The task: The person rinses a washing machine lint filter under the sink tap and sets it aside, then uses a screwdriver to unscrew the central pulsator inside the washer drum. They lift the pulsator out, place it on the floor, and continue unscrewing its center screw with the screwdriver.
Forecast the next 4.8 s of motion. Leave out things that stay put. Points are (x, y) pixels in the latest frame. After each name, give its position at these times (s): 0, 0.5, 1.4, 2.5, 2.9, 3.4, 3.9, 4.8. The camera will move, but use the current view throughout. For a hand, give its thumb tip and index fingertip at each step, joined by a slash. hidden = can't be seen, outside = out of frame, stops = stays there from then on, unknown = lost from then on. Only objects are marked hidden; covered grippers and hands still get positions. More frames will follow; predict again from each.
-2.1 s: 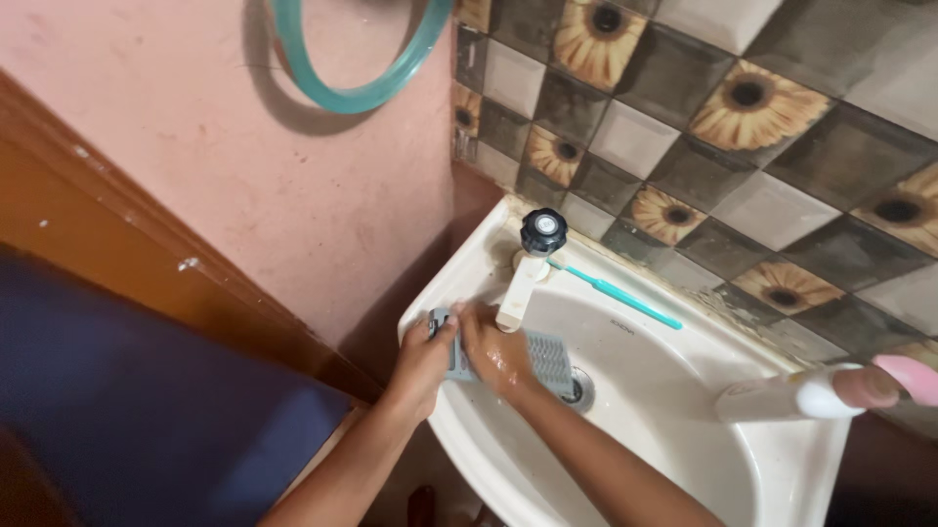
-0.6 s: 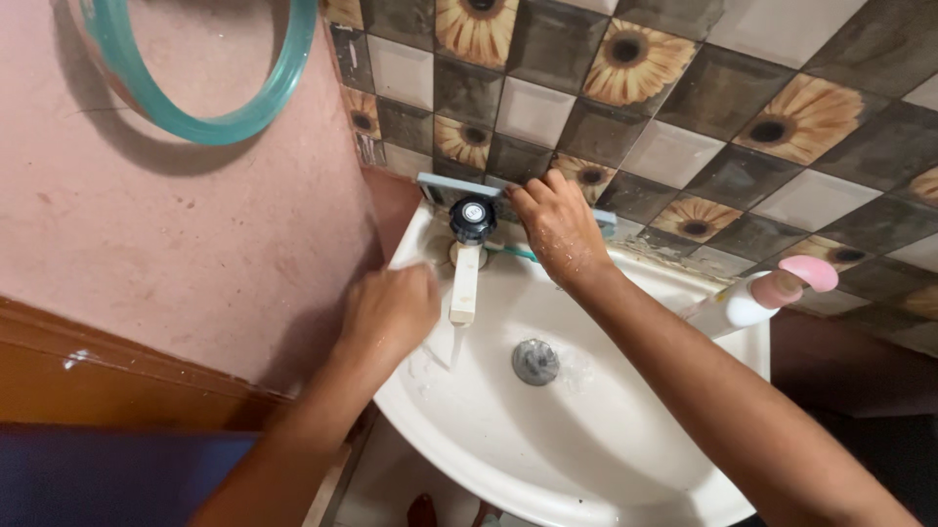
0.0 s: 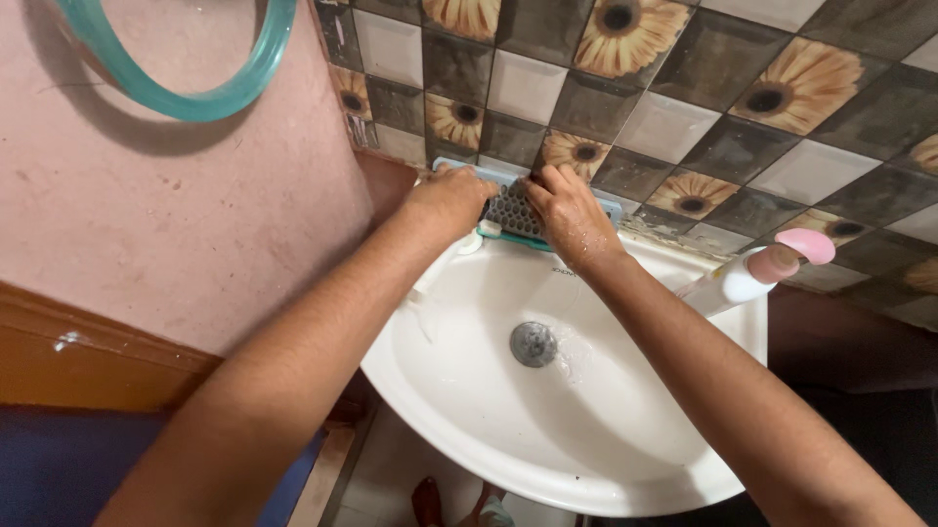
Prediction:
left hand: (470, 205)/(492, 196) (491, 244)/(515, 232) (521, 381)/(534, 367) outside outside outside outside outside
right hand: (531, 209)/(520, 181) (542, 339)/(529, 330) (591, 423)/(598, 405) outside outside unknown

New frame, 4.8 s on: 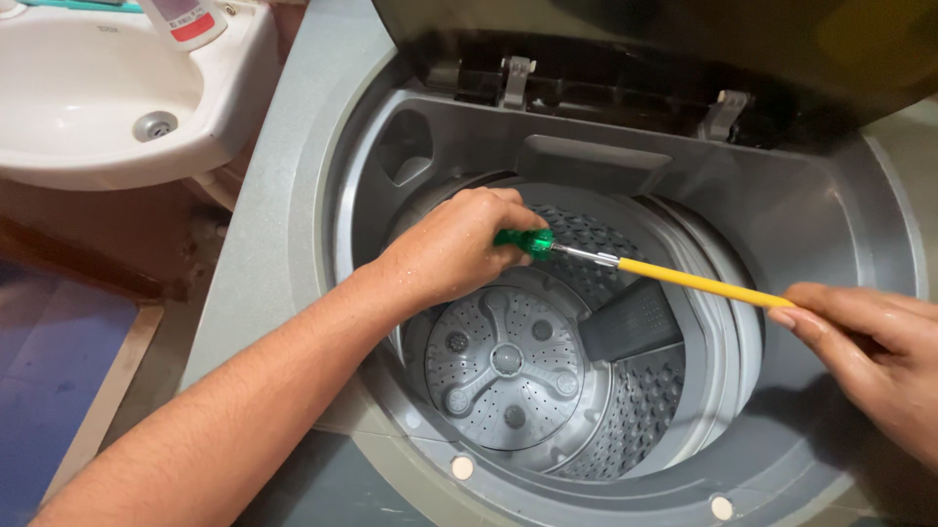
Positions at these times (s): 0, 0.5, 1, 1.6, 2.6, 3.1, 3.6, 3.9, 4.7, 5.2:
yellow screwdriver with green handle: (652, 272) (670, 301) (668, 290) (660, 289) (577, 166) (557, 178) (587, 272) (604, 301) (586, 328) (596, 307)
left hand: (520, 260)/(541, 233) (569, 318)/(575, 305) (571, 312)/(602, 264) (591, 314)/(612, 264) (592, 276)/(604, 204) (576, 197)/(582, 206) (565, 287)/(563, 275) (571, 310)/(577, 299) (521, 274)/(485, 255) (511, 342)/(473, 298)
right hand: (784, 308)/(785, 287) (827, 320)/(840, 287) (827, 339)/(846, 301) (800, 333)/(807, 297) (582, 242)/(582, 220) (565, 264)/(545, 262) (648, 332)/(652, 265) (673, 348)/(692, 327) (632, 318)/(612, 310) (651, 286)/(638, 285)

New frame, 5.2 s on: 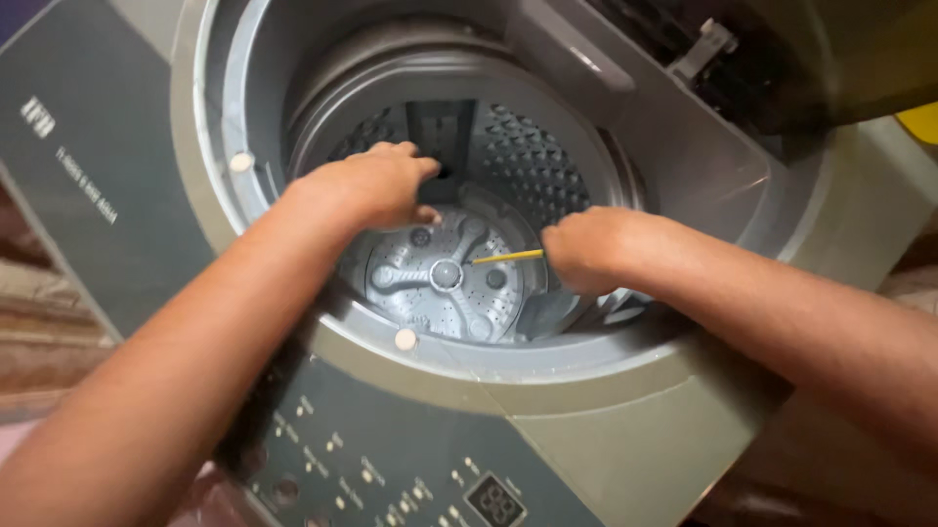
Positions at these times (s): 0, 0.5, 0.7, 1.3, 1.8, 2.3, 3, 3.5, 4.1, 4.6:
yellow screwdriver with green handle: (520, 255) (521, 261) (537, 246) (555, 206) (518, 188) (531, 240) (496, 267) (485, 289) (507, 289) (509, 273)
left hand: (428, 231)/(428, 181) (398, 213)/(394, 186) (360, 226)/(372, 208) (351, 287)/(384, 207) (390, 249)/(413, 147) (377, 271)/(367, 238) (367, 237)/(358, 216) (374, 237)/(365, 211) (384, 217)/(376, 203) (384, 154)/(398, 91)
right hand: (578, 266)/(574, 265) (567, 250)/(552, 249) (594, 241)/(554, 242) (622, 197)/(589, 213) (591, 193)/(562, 192) (566, 224)/(551, 203) (543, 260)/(552, 262) (526, 306)/(537, 308) (544, 313)/(544, 311) (529, 276)/(540, 279)

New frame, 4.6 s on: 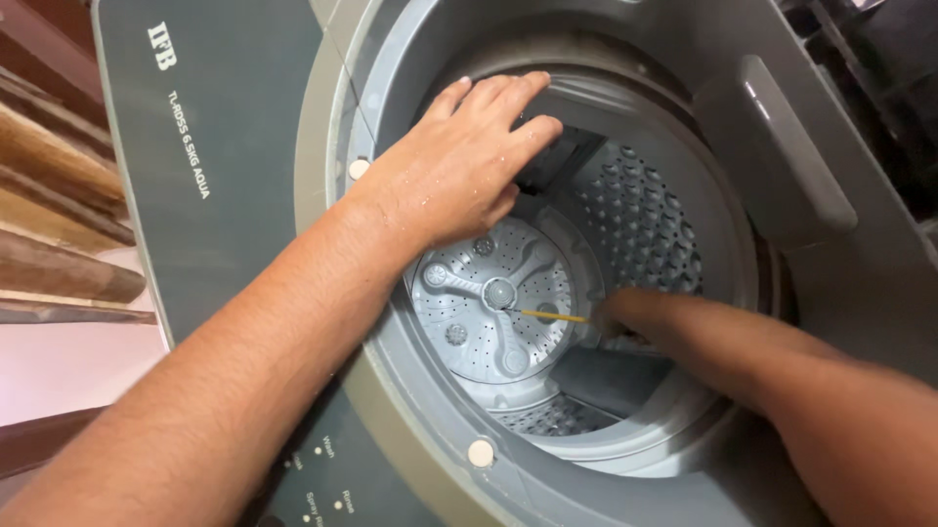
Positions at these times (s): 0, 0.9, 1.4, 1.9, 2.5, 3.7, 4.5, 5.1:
yellow screwdriver with green handle: (566, 318) (535, 346) (535, 327) (526, 341) (520, 351) (518, 244) (522, 230) (523, 229)
left hand: (502, 189)/(549, 128) (501, 182)/(523, 157) (505, 180)/(524, 157) (508, 172)/(528, 149) (501, 173)/(522, 152) (470, 176)/(477, 169) (473, 178)/(479, 167) (478, 165)/(478, 155)
right hand: (586, 330)/(596, 336) (555, 380)/(560, 381) (551, 349)/(551, 345) (530, 368)/(535, 359) (521, 375)/(529, 363) (529, 234)/(536, 234) (535, 212)/(540, 205) (525, 231)/(531, 214)

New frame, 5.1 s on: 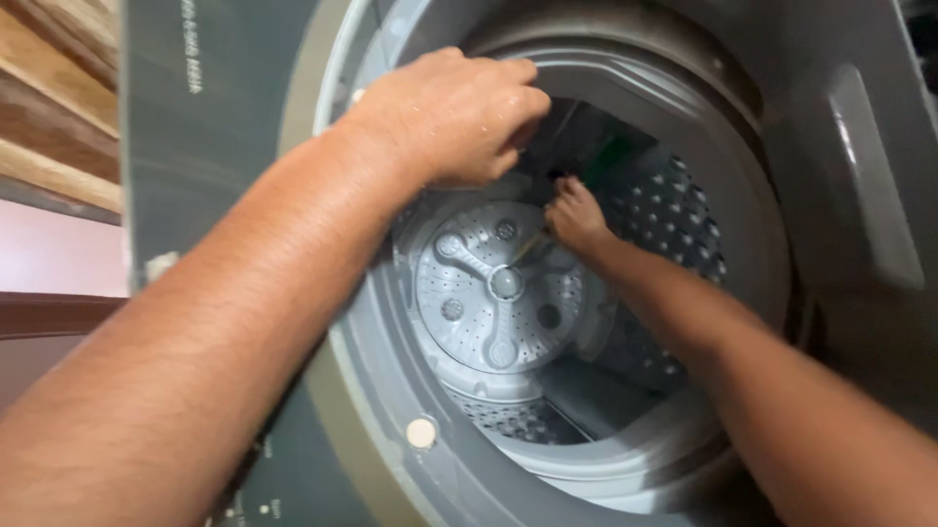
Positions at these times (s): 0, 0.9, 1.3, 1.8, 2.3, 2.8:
yellow screwdriver with green handle: (550, 224) (594, 253) (596, 270) (536, 308) (571, 303) (618, 335)
left hand: (509, 141)/(511, 131) (516, 142)/(523, 129) (518, 141)/(527, 132) (519, 140)/(527, 129) (516, 140)/(535, 112) (513, 141)/(535, 108)
right hand: (551, 227)/(562, 210) (584, 260)/(582, 255) (587, 286)/(583, 282) (565, 339)/(556, 331) (631, 316)/(590, 290) (685, 352)/(664, 337)

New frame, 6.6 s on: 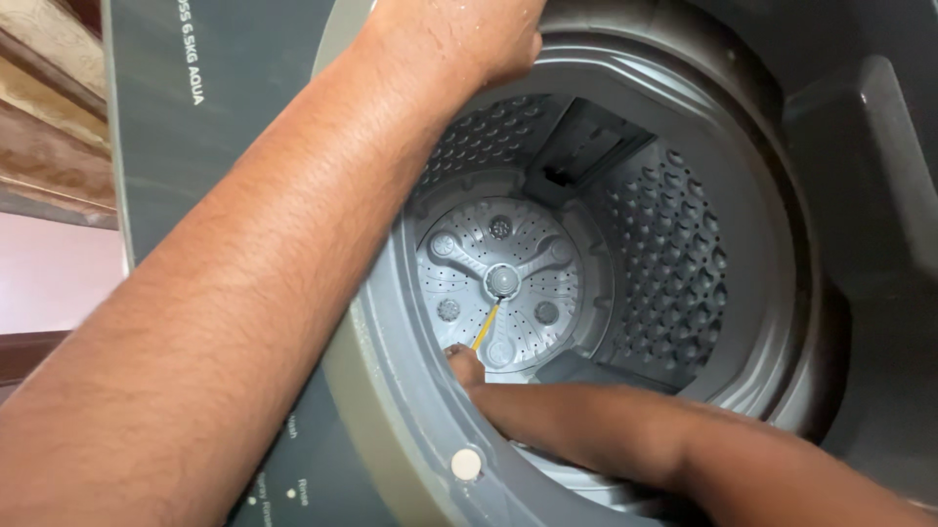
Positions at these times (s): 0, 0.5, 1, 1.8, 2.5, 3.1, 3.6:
yellow screwdriver with green handle: (482, 332) (514, 350) (512, 324) (503, 316) (494, 309) (442, 305) (389, 300)
right hand: (435, 359)/(443, 357) (479, 312)/(501, 303) (523, 266)/(524, 259) (506, 191)/(515, 182) (488, 285)/(480, 268) (481, 313)/(452, 299) (484, 293)/(475, 285)

